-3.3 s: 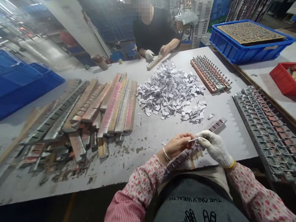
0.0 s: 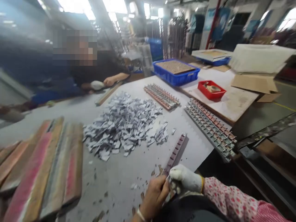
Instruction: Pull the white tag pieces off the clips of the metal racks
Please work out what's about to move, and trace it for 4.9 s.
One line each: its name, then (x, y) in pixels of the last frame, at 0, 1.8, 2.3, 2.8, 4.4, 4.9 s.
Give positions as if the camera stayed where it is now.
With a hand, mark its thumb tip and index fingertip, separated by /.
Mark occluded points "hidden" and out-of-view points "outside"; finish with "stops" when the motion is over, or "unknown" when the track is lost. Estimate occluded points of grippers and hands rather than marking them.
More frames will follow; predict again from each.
white tag piece: (168, 178) (156, 164) (163, 167) (170, 171) hidden hidden
right hand: (165, 177)/(169, 187) (161, 168)/(168, 168) (157, 163)/(160, 166) (172, 170)/(176, 179) unknown

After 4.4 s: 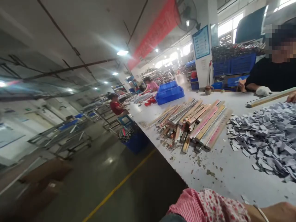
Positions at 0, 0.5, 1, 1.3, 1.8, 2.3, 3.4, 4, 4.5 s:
white tag piece: hidden hidden hidden hidden hidden (288, 215) outside outside outside

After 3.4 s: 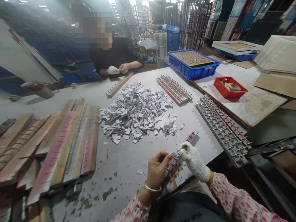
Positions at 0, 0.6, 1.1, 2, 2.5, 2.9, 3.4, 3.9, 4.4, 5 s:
purple slotted rack strip: (172, 165) (172, 165) (179, 155) (174, 162) (174, 162) (181, 155) (181, 153) (181, 153) (176, 158) (175, 166)
white tag piece: (174, 154) (178, 160) (187, 141) hidden hidden hidden hidden hidden hidden hidden
white tag piece: hidden hidden hidden (173, 143) (181, 158) (185, 145) hidden hidden hidden hidden
white tag piece: hidden hidden hidden hidden hidden hidden hidden hidden (165, 127) (176, 152)
left hand: (173, 155)/(170, 159) (177, 161)/(176, 171) (179, 168)/(181, 153) (172, 144)/(175, 144) (181, 159)/(175, 171) (181, 157)/(181, 155) (172, 162)/(180, 150) (174, 162)/(181, 151) (167, 130)/(167, 130) (177, 153)/(174, 164)
right hand: (181, 150)/(181, 153) (180, 155)/(182, 167) (188, 138)/(192, 141) (174, 143)/(174, 144) (182, 151)/(185, 164) (186, 143)/(187, 153) (190, 134)/(194, 136) (191, 138)/(192, 136) (191, 132)/(195, 137) (178, 148)/(181, 155)

